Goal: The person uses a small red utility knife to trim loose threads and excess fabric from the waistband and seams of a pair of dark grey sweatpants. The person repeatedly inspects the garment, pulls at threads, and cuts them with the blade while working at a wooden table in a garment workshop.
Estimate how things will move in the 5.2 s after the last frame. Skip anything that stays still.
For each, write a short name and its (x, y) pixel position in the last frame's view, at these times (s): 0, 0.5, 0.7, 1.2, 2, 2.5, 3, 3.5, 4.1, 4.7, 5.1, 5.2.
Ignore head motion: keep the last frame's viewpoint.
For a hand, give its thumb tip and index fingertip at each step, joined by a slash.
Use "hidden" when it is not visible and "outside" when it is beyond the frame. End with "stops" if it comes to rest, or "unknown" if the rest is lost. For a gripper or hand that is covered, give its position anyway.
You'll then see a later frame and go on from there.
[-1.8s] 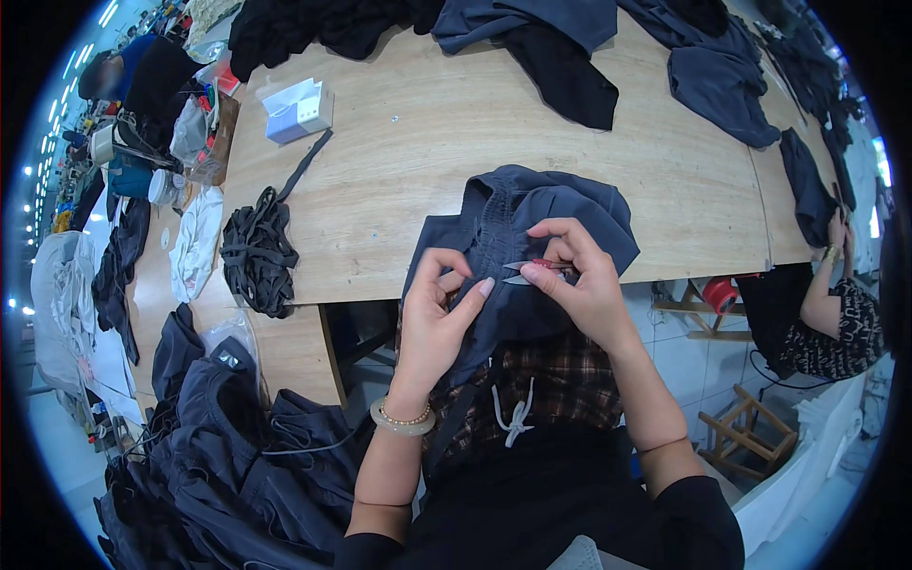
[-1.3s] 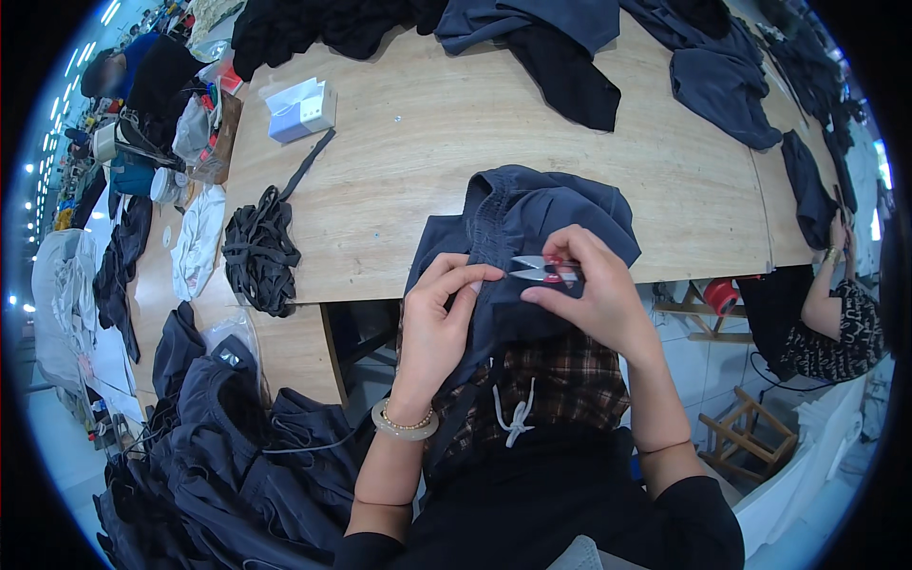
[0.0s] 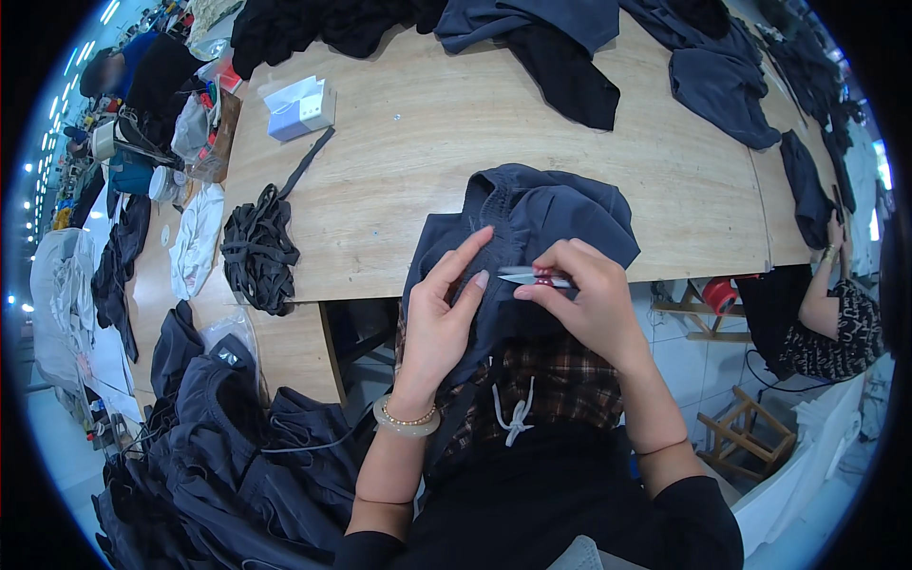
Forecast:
red thread snips: (537, 278) (557, 258) (596, 223) (580, 234) (548, 263) (544, 263) (574, 222) (537, 262) (533, 260) (530, 252) (515, 270) (524, 263)
left hand: (485, 277)/(486, 235) (488, 281)/(476, 233) (489, 280)/(474, 233) (490, 279)/(477, 234) (496, 280)/(483, 232) (496, 282)/(483, 233) (491, 283)/(480, 239) (494, 289)/(481, 240) (498, 291)/(486, 243) (488, 274)/(468, 255) (489, 281)/(468, 262) (488, 282)/(464, 262)
right hand: (524, 286)/(550, 269) (533, 242)/(533, 242) (561, 222)/(562, 233) (557, 238)/(547, 250) (534, 280)/(541, 233) (529, 280)/(537, 236) (554, 239)/(562, 209) (529, 282)/(537, 249) (525, 281)/(526, 254) (518, 277)/(529, 239) (518, 285)/(533, 252) (515, 289)/(530, 255)

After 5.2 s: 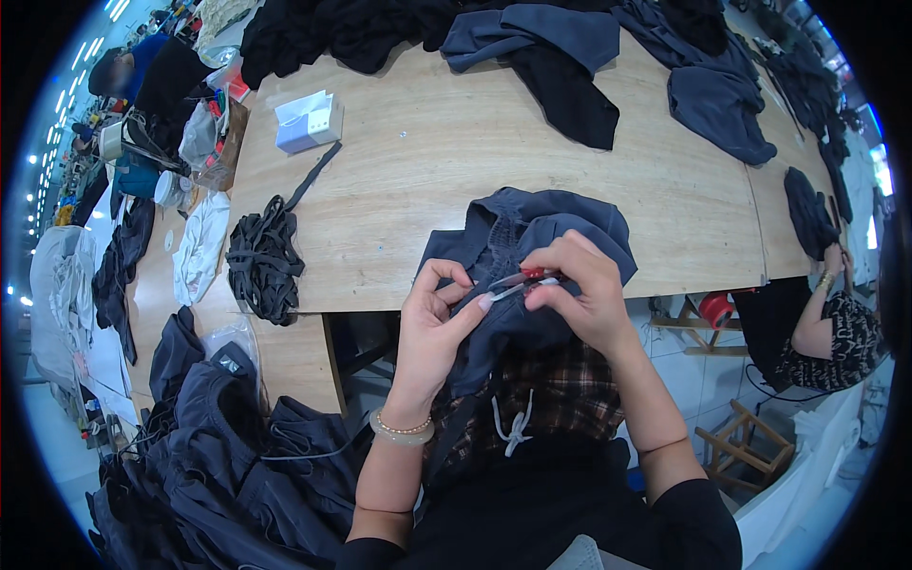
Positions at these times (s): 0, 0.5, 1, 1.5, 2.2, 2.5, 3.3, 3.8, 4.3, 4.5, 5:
red thread snips: (524, 279) (571, 248) (588, 201) (521, 258) (532, 255) (512, 267) (527, 276) (529, 266) (526, 248) (537, 264) (508, 273)
left hand: (489, 298)/(466, 278) (487, 290)/(466, 274) (487, 290)/(467, 272) (477, 283)/(476, 276) (456, 274)/(456, 273) (454, 270)/(455, 270) (471, 294)/(460, 257) (482, 282)/(476, 259) (474, 275)/(469, 273) stops
right hand: (516, 304)/(531, 272) (524, 281)/(539, 246) (558, 209)/(554, 222) (506, 272)/(512, 273) (523, 270)/(536, 253) (509, 285)/(524, 261) (503, 296)/(510, 271) (507, 267)/(518, 270) (512, 264)/(524, 252) (528, 277)/(543, 257) (505, 290)/(520, 266)

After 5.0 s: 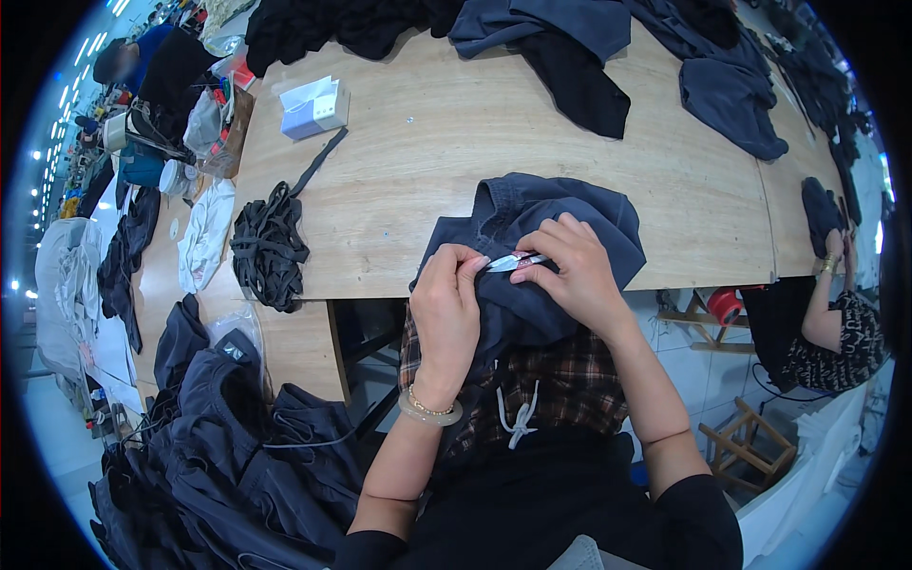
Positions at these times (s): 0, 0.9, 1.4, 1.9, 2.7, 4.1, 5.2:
red thread snips: (516, 261) (513, 271) (535, 289) (535, 281) (535, 286) (519, 295) (514, 239)
left hand: (475, 259)/(471, 263) (489, 283)/(472, 239) (496, 279)/(478, 230) (496, 279)/(481, 233) (494, 277)/(478, 233) (487, 268)/(472, 251) (475, 264)/(469, 251)
right hand: (513, 278)/(528, 254) (507, 259)/(512, 249) (526, 297)/(531, 325) (527, 287)/(529, 319) (527, 294)/(541, 311) (508, 278)/(510, 258) (493, 253)/(510, 240)

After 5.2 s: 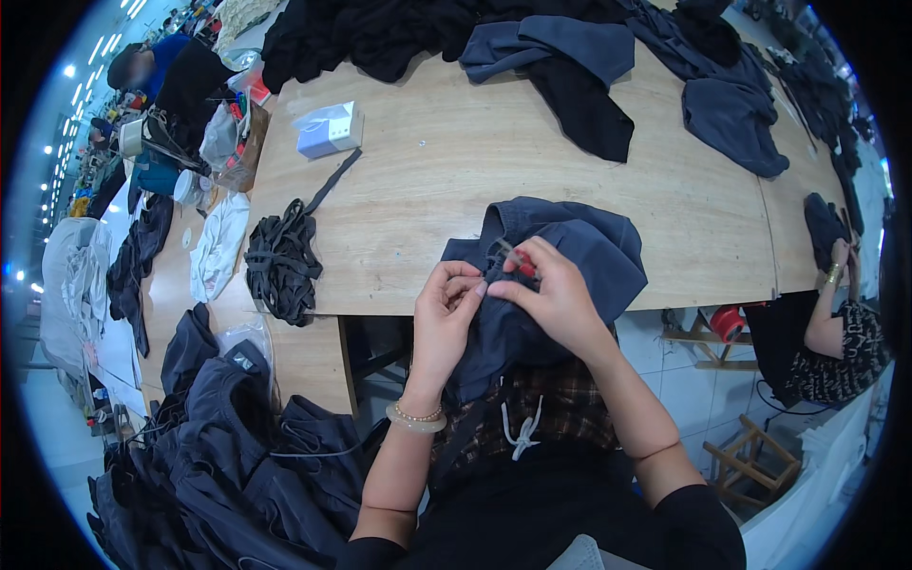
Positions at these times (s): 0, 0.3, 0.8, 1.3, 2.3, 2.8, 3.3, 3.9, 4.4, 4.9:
red thread snips: (520, 261) (512, 254) (562, 245) (558, 252) (502, 280) (495, 275) (549, 241) (546, 273) (520, 277) (594, 228)
left hand: (483, 285)/(478, 272) (486, 292)/(487, 277) (495, 308)/(496, 280) (475, 283)/(469, 279) (471, 275)/(463, 277) (471, 277)/(462, 277) (469, 277)/(464, 273) (476, 278)/(474, 258) (483, 285)/(479, 258) (478, 286)/(474, 259)
right hand: (500, 275)/(516, 262) (497, 271)/(509, 260) (538, 253)/(552, 261) (545, 265)/(553, 267) (506, 293)/(514, 272) (502, 286)/(511, 266) (537, 250)/(549, 239) (516, 281)/(527, 272) (504, 277)/(515, 267) (565, 223)/(559, 224)

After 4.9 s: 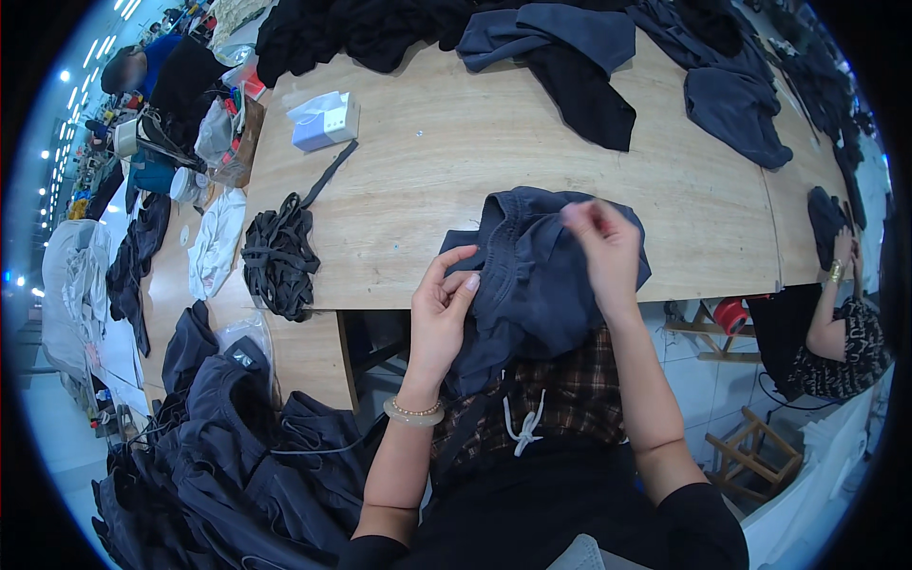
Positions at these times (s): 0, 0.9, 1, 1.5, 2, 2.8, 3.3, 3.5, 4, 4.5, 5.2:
dark grey sweatpants: (533, 271) (510, 276) (511, 249) (516, 242) (511, 235) (510, 237) (513, 237) (507, 239) stops
red thread snips: (596, 218) (680, 141) (665, 106) (547, 270) (565, 208) (519, 190) (533, 185) (564, 178) (549, 194) (530, 232) (508, 247)
left hand: (477, 278)/(473, 251) (364, 231)/(366, 247) (363, 201)/(360, 201) (477, 279)/(491, 258) (507, 254)/(500, 239) (481, 249)/(472, 250) stops
right hand: (566, 213)/(560, 214) (648, 171)/(648, 184) (650, 129)/(646, 128) (544, 262)/(530, 262) (544, 203)/(523, 204) (503, 195)/(491, 193) (515, 186)/(501, 185) (538, 176)/(518, 178) (538, 202)/(528, 211) (527, 239)/(540, 231) (509, 255)/(517, 242)

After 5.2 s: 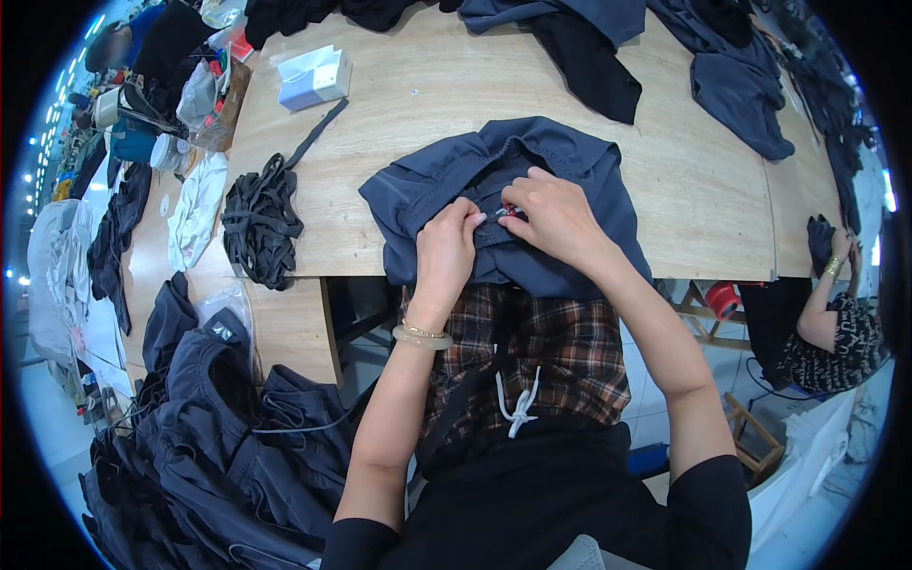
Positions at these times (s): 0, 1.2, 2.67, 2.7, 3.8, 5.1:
red thread snips: (506, 212) (529, 201) (522, 202) (521, 203) (514, 222) (509, 220)
left hand: (477, 213)/(471, 213) (488, 236)/(473, 229) (478, 236)/(480, 223) (478, 236)/(479, 223) (472, 228)/(471, 225) (463, 227)/(456, 229)
right hand: (507, 220)/(516, 208) (519, 207)/(527, 200) (514, 212)/(523, 197) (513, 214)/(523, 197) (513, 234)/(523, 217) (504, 231)/(517, 215)

